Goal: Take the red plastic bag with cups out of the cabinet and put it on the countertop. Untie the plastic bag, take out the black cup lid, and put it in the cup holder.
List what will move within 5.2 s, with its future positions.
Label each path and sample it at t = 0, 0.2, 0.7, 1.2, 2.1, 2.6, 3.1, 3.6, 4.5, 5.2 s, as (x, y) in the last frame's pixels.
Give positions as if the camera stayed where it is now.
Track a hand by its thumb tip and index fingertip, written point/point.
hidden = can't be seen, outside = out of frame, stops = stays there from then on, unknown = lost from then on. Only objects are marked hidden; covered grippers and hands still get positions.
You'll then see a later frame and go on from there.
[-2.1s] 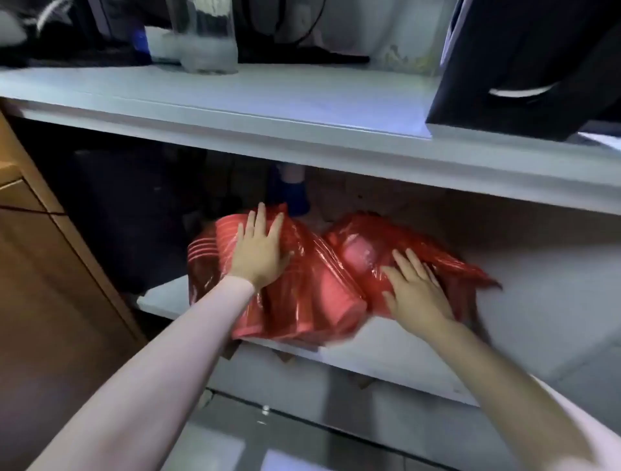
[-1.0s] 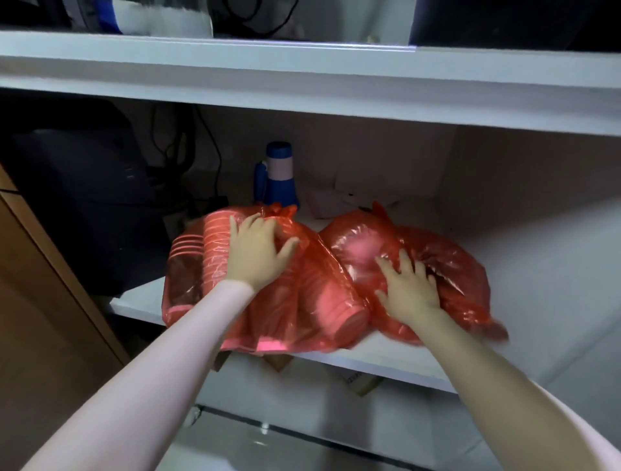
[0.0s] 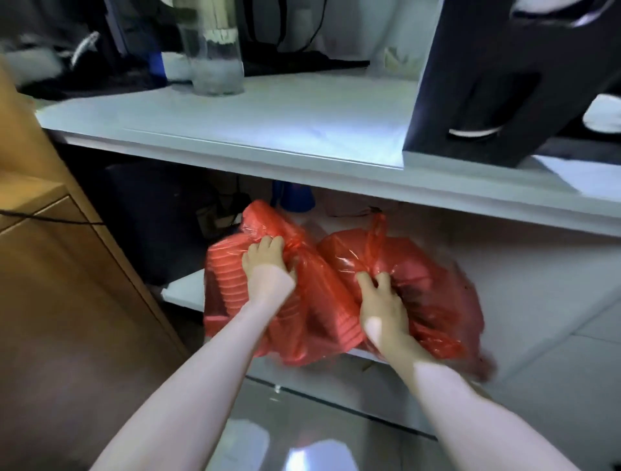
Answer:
red plastic bag of cups: (283, 291) (268, 307) outside hidden hidden hidden hidden hidden hidden hidden
red plastic bag of lids: (408, 291) (406, 309) outside hidden hidden hidden hidden hidden hidden hidden
left hand: (292, 258)/(280, 243) (277, 289)/(273, 282) outside unknown
right hand: (371, 300)/(358, 278) (371, 328)/(349, 301) outside unknown

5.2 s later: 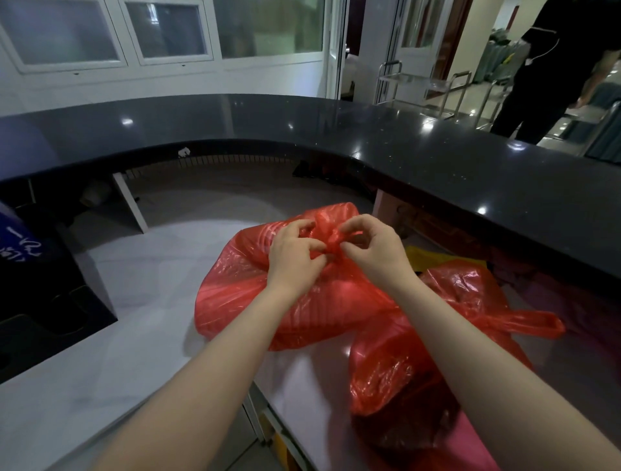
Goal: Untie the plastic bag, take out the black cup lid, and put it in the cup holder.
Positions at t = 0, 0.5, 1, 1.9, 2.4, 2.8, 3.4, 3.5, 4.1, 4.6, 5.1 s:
red plastic bag of cups: (288, 280) (281, 282) (277, 282) (276, 284) (279, 283) (272, 282) (269, 284) (271, 284) (266, 283) (267, 291) (273, 280)
left hand: (330, 254)/(326, 247) (321, 254)/(315, 259) (309, 252)/(298, 239) (318, 262)/(309, 265) (303, 279)/(297, 272) (241, 264)/(244, 261) (231, 301)/(245, 279) (221, 311)/(234, 298) (203, 290)/(215, 315) (247, 350)/(219, 282) (245, 326)/(234, 268)
right hand: (343, 246)/(338, 233) (335, 263)/(338, 261) (334, 265)/(333, 263) (325, 275)/(334, 264) (334, 287)/(347, 260) (338, 301)/(335, 292) (295, 288)/(281, 264) (298, 283)/(299, 263) (283, 287)/(307, 299) (336, 326)/(330, 290) (336, 350)/(350, 321)

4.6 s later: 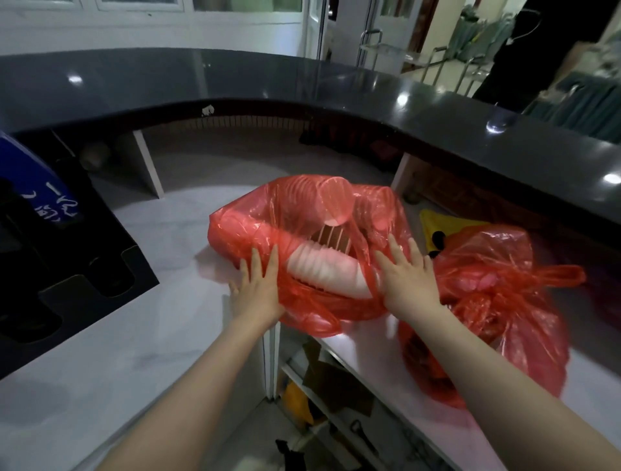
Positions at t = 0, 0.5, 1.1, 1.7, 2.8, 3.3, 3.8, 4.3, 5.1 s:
red plastic bag of lids: (487, 311) (487, 311) (487, 311) (498, 335) (509, 339) (507, 338) (489, 333) (496, 318) (525, 311)
left hand: (299, 304)/(271, 241) (305, 280)/(294, 225) (439, 291)/(447, 265) (503, 285)/(498, 276) (457, 247)/(456, 238) (514, 301)/(527, 294) (467, 316)/(452, 273) (471, 322)/(441, 288) (498, 297)/(486, 244)
right hand: (384, 277)/(376, 246) (400, 294)/(408, 269) (526, 340)/(527, 322) (547, 328)/(552, 328) outside (606, 358)/(587, 327) (517, 378)/(528, 347) (549, 373)/(547, 338) (576, 422)/(584, 380)

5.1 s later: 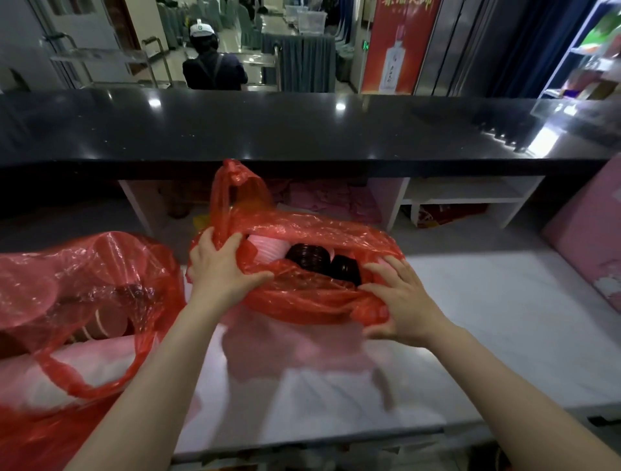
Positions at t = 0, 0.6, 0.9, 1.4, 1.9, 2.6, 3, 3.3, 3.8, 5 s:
red plastic bag of lids: (296, 267) (313, 269) (311, 271) (304, 273) (303, 273) (322, 276) (350, 280) stops
stack of black cup lids: (322, 263) (322, 263) (322, 263) (322, 263) (322, 263) (343, 277) (370, 270) (374, 268) (363, 268) (361, 258)
left hand: (271, 272)/(238, 231) (272, 260)/(292, 240) (252, 290)/(248, 236) (252, 242)/(252, 253) (260, 255)/(251, 243) (291, 256)/(296, 240) (344, 288)/(346, 252) (338, 302)/(343, 249) (313, 308)/(336, 249) (373, 286)/(349, 246)
right hand: (356, 333)/(356, 286) (360, 278)/(364, 266) (372, 300)/(374, 252) (367, 294)/(363, 245) (366, 287)/(364, 253) (374, 302)/(359, 272) (382, 287)/(392, 254) (387, 278)/(397, 249) (377, 265)/(390, 234) (396, 227)/(386, 212)

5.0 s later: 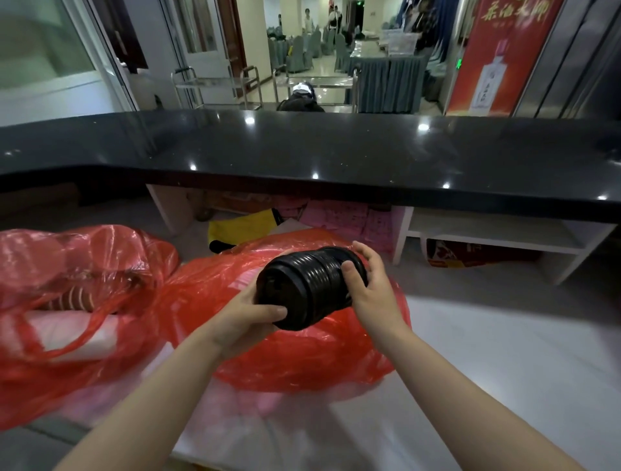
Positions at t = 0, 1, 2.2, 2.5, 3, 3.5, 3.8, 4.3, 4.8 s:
stack of black cup lids: (310, 286) (27, 356) outside outside outside outside outside outside outside
left hand: (294, 319)/(300, 272) outside outside outside outside outside outside outside outside
right hand: (343, 259)/(350, 242) (16, 334)/(15, 299) outside outside outside outside outside outside outside

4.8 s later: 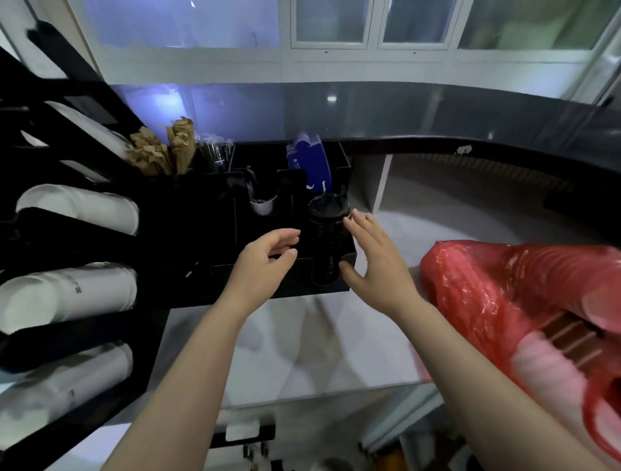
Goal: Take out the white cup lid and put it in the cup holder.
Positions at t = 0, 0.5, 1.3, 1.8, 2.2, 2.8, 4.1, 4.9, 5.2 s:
left hand: (291, 249)/(301, 229) (366, 386)/(387, 349) unknown
right hand: (343, 261)/(346, 216) (455, 449)/(463, 402) unknown

